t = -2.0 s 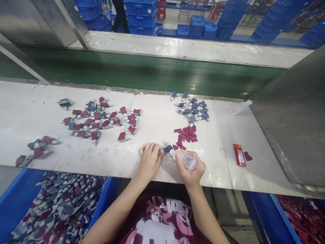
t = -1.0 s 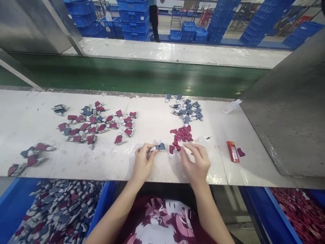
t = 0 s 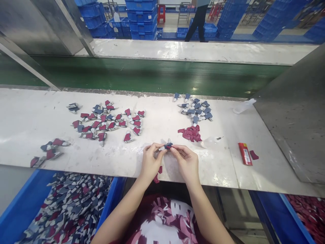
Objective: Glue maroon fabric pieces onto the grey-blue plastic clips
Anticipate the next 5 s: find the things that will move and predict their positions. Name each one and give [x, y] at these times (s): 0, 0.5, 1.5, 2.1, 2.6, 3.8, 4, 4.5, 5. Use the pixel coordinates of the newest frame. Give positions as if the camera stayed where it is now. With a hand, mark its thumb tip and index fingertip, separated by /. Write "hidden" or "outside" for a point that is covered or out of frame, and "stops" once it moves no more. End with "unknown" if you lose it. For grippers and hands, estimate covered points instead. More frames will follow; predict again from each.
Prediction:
grey-blue plastic clip: [167, 146] [167, 147] [183, 151] [185, 151] [182, 150] [181, 153] [180, 157] [162, 138] [148, 119]
maroon fabric piece: [170, 147] [168, 148] [186, 154] [188, 157] hidden [182, 151] [180, 154] [163, 137] [148, 118]
left hand: [166, 150]/[165, 148] [167, 151]/[166, 149] [182, 155]/[183, 146] [185, 156]/[184, 148] [181, 156]/[182, 149] [177, 153]/[180, 150] [178, 155]/[181, 155] [160, 139]/[162, 137] [185, 114]/[189, 109]
right hand: [172, 148]/[171, 147] [171, 147]/[173, 148] [194, 150]/[183, 146] [194, 153]/[187, 149] [188, 149]/[184, 148] [180, 157]/[184, 149] [178, 160]/[182, 155] [181, 154]/[180, 147] [199, 150]/[202, 141]

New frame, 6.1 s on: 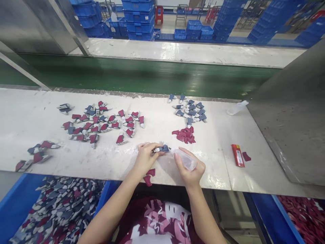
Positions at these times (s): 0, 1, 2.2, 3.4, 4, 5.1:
clear plastic glue bottle: [185, 159] [189, 160] [180, 158] [206, 158] [214, 144] [213, 142]
right hand: [175, 155]/[179, 149] [179, 154]/[181, 151] [171, 153]/[172, 148] [196, 152]/[199, 149] [205, 141]/[223, 136] [175, 139]/[174, 140]

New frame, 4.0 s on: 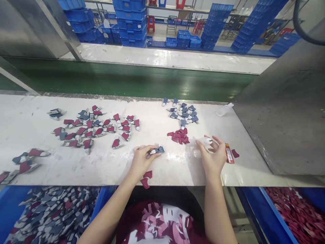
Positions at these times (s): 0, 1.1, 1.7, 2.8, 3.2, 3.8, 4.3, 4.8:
grey-blue plastic clip: [158, 150] [158, 149] [155, 150] [158, 149] [168, 151] [172, 155] [169, 153] [168, 152]
maroon fabric piece: hidden [169, 139] [158, 149] [160, 149] [170, 156] hidden hidden [172, 151]
left hand: [159, 154]/[159, 149] [158, 153]/[158, 148] [158, 153]/[158, 148] [156, 151]/[157, 150] [165, 154]/[167, 153] [171, 160]/[173, 158] [168, 157]/[170, 152] [169, 156]/[170, 151]
right hand: [198, 141]/[214, 136] [170, 140]/[169, 142] [161, 148]/[159, 147] [165, 147]/[163, 143] [174, 153]/[168, 147] [179, 158]/[173, 150] [175, 155]/[172, 149] [174, 154]/[172, 146]

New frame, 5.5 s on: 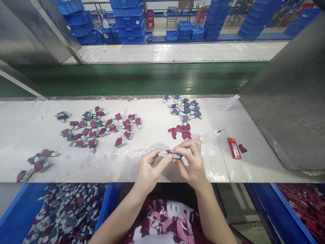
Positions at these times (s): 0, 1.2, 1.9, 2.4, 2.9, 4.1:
clear plastic glue bottle: [209, 137] [209, 137] [213, 144] [215, 152] [184, 146] [189, 151]
grey-blue plastic clip: [171, 155] [139, 139] stops
grey-blue plastic clip: hidden hidden [176, 107] [161, 141] [163, 142] [164, 143]
maroon fabric piece: [170, 152] [140, 138] stops
maroon fabric piece: hidden [151, 166] [160, 151] stops
left hand: [171, 154]/[173, 158] [160, 172]/[164, 157] [176, 115]/[179, 114] [161, 144]/[162, 142] stops
right hand: [175, 155]/[171, 152] [193, 141]/[198, 133] [200, 143]/[211, 137] [203, 146]/[210, 142] [175, 143]/[178, 139] [179, 146]/[181, 144]

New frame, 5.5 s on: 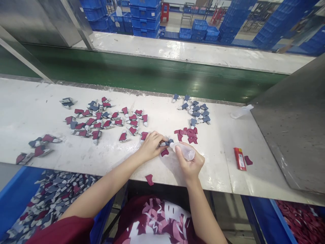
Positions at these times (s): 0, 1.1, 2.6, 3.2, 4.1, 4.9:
clear plastic glue bottle: [185, 151] [220, 146] stops
grey-blue plastic clip: [168, 142] [167, 138] [169, 139] [174, 141] [189, 151] [190, 156]
left hand: [168, 146]/[168, 143] [164, 141]/[166, 138] [167, 145]/[167, 142] [172, 146]/[172, 142] [185, 159]/[187, 159] [184, 164]/[188, 163]
right hand: [177, 147]/[180, 144] [203, 143]/[211, 142] [176, 138]/[174, 142] [178, 143]/[178, 145] [191, 156]/[186, 146] [189, 157]/[187, 149]

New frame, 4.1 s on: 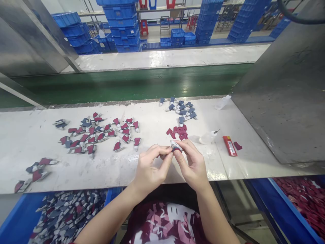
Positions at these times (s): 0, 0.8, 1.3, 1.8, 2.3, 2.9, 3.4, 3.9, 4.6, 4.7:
clear plastic glue bottle: [208, 138] [208, 138] [208, 138] [208, 138] [208, 138] [208, 138] [208, 138] [218, 144] [182, 148] [178, 146]
grey-blue plastic clip: [175, 147] [176, 151] [169, 152] [174, 160] [171, 159] [149, 139] [141, 131] stops
grey-blue plastic clip: hidden hidden hidden hidden hidden hidden hidden [177, 110] [158, 140] [159, 140]
maroon fabric piece: hidden hidden [171, 151] [173, 156] [173, 156] [149, 139] [141, 131] stops
left hand: [171, 155]/[173, 154] [172, 159]/[174, 157] [168, 156]/[168, 150] [173, 158]/[177, 159] [171, 154]/[174, 158] [144, 140]/[148, 137] [164, 120]/[172, 116] [180, 113]/[181, 110] [158, 143]/[158, 139] [158, 143]/[158, 140]
right hand: [176, 151]/[171, 143] [174, 152]/[172, 146] [166, 161]/[172, 141] [171, 163]/[172, 158] [169, 164]/[181, 163] [183, 151]/[181, 151] [193, 145]/[196, 137] [204, 145]/[215, 137] [172, 145]/[176, 141] [168, 143]/[173, 140]

